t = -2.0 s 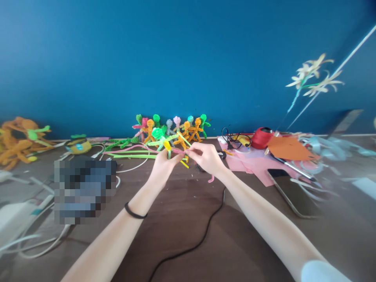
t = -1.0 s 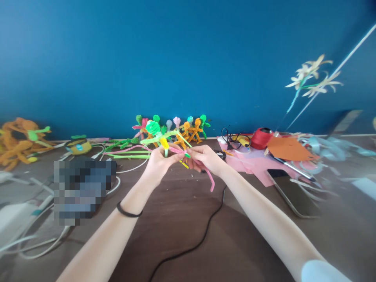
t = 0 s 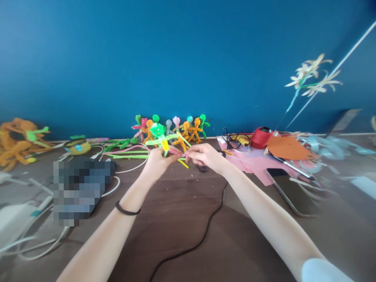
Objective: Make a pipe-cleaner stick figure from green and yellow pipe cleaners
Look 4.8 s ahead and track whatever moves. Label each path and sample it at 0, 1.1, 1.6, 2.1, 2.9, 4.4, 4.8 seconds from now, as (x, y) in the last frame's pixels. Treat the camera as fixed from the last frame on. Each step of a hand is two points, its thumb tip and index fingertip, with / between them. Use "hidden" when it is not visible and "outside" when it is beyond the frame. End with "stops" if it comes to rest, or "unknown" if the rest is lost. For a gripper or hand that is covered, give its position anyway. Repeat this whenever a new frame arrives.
pink pipe cleaner: (192, 157) (194, 172) (189, 158) (180, 155) (178, 159) (179, 157) (181, 155)
right hand: (185, 154)/(187, 162) (180, 163)/(177, 169) (187, 156)/(188, 161) (184, 155)/(187, 163) (182, 163)/(184, 168) (186, 160)/(189, 168) (187, 155)/(190, 164)

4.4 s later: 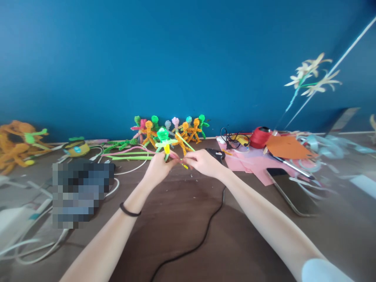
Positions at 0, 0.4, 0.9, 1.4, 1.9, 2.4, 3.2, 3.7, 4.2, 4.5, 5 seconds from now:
green and yellow pipe-cleaner stick figure: (166, 147) (163, 146) (158, 145) (159, 147) (167, 148) (164, 147) (168, 149) (169, 150) (169, 149) (166, 147) (163, 147)
left hand: (179, 160)/(179, 161) (182, 156)/(179, 158) (179, 153)/(178, 154) (177, 154)/(177, 154) (182, 161)/(182, 162) (180, 154)/(180, 157) (175, 157)/(177, 158) (178, 161)/(179, 164) (184, 162)/(180, 164) (181, 158)/(180, 158) (175, 154)/(176, 156)
right hand: (184, 161)/(188, 169) (186, 156)/(189, 165) (182, 156)/(181, 167) (177, 167)/(179, 174) (185, 157)/(186, 165) (183, 153)/(189, 167) (181, 167)/(181, 174) (187, 159)/(189, 162) (184, 157)/(189, 160) (177, 162)/(182, 168) (174, 165)/(178, 175)

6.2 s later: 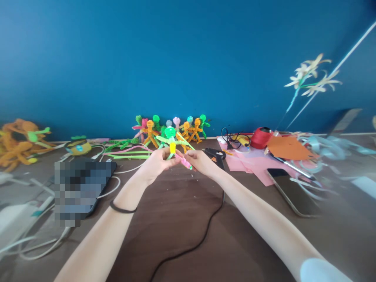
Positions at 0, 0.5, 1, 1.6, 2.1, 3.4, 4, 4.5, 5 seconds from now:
green and yellow pipe-cleaner stick figure: (172, 146) (164, 141) (169, 147) (173, 146) (170, 143) (165, 143) (166, 146) (171, 148) (177, 152)
pink pipe cleaner: (184, 161) (178, 156) (176, 157) (184, 160) (183, 156) (179, 152) (178, 154) (179, 156) (185, 162)
left hand: (184, 161)/(184, 157) (178, 152)/(174, 151) (176, 156)/(174, 157) (184, 160)/(181, 159) (181, 152)/(180, 155) (176, 148)/(174, 149) (173, 151)/(170, 153) (173, 154)/(172, 156) (181, 159)/(178, 160)
right hand: (180, 155)/(189, 165) (177, 162)/(182, 173) (177, 161)/(184, 172) (185, 151)/(191, 160) (188, 148)/(191, 158) (178, 158)/(179, 166) (177, 165)/(178, 172) (185, 159)/(183, 165) (187, 157)/(187, 160)

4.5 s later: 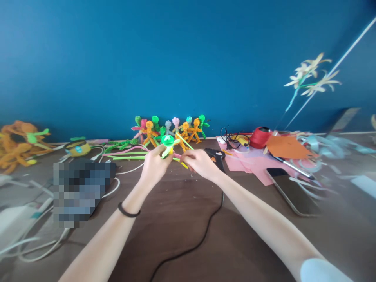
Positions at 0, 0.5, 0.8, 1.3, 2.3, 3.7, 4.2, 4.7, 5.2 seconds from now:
pink pipe cleaner: (178, 157) (184, 162) (186, 163) (185, 160) (181, 157) stops
left hand: (172, 155)/(171, 157) (180, 160)/(177, 161) (184, 161)/(181, 158) (183, 157)/(179, 154) (180, 157)/(178, 156) (181, 154)/(178, 152) (184, 157)/(180, 155) (181, 163)/(180, 155) (181, 161)/(180, 157)
right hand: (184, 159)/(182, 165) (186, 158)/(186, 160) (186, 159)/(185, 162) (187, 157)/(185, 156) (181, 156)/(185, 158) (180, 157)/(179, 158) (180, 158)/(183, 163) stops

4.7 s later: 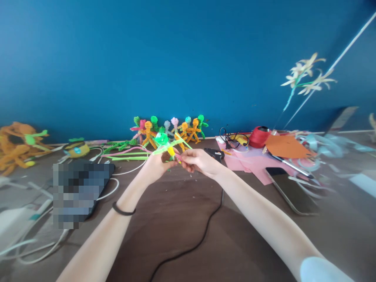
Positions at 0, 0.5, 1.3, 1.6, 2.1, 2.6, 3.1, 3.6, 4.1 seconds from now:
left hand: (179, 163)/(178, 156) (180, 161)/(178, 157) (181, 158)/(177, 158) (182, 158)/(179, 160) (182, 154)/(179, 158) (171, 153)/(174, 153) (176, 153)/(172, 156) stops

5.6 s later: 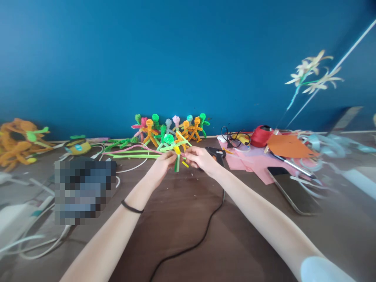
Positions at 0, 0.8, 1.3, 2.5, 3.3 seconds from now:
green and yellow pipe-cleaner stick figure: (176, 150) (174, 152) (145, 137) (143, 139) (156, 143)
pink pipe cleaner: (184, 156) (182, 158) (160, 143) (158, 145) (169, 148)
pink pipe cleaner: (136, 146) (136, 146) (136, 146) (136, 146) (213, 180)
left hand: (180, 155)/(180, 157) (180, 158)/(179, 163) (153, 144)/(153, 144) (150, 145)/(150, 145) (162, 150)/(161, 153)
right hand: (184, 155)/(186, 157) (181, 156)/(182, 159) (177, 156)/(169, 156) (214, 169)/(214, 173) (173, 161)/(176, 163)

